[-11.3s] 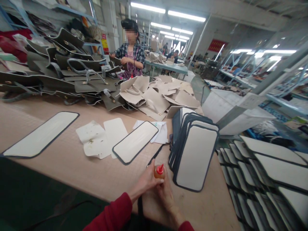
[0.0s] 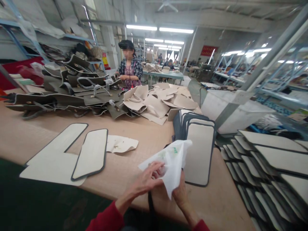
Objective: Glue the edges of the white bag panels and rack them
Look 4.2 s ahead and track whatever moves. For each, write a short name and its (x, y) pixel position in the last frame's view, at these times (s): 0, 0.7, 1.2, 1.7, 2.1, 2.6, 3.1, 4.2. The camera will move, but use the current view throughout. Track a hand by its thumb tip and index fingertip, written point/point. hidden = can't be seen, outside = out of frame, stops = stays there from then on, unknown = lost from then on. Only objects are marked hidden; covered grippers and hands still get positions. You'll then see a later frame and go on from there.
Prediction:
amber glue bottle with red nozzle: hidden hidden (155, 181) (159, 171) (156, 171) (147, 174) (142, 189) (142, 174)
thin white printed paper: (169, 163) (169, 165) (167, 164) (154, 142) (150, 137) (145, 139) (138, 136) (139, 137)
left hand: (163, 182)/(166, 166) (161, 173)/(164, 171) (159, 167)/(161, 168) (147, 151)/(150, 153) (144, 151)/(144, 157) (138, 151)/(139, 161) (130, 147)/(128, 155) (134, 143)/(137, 151)

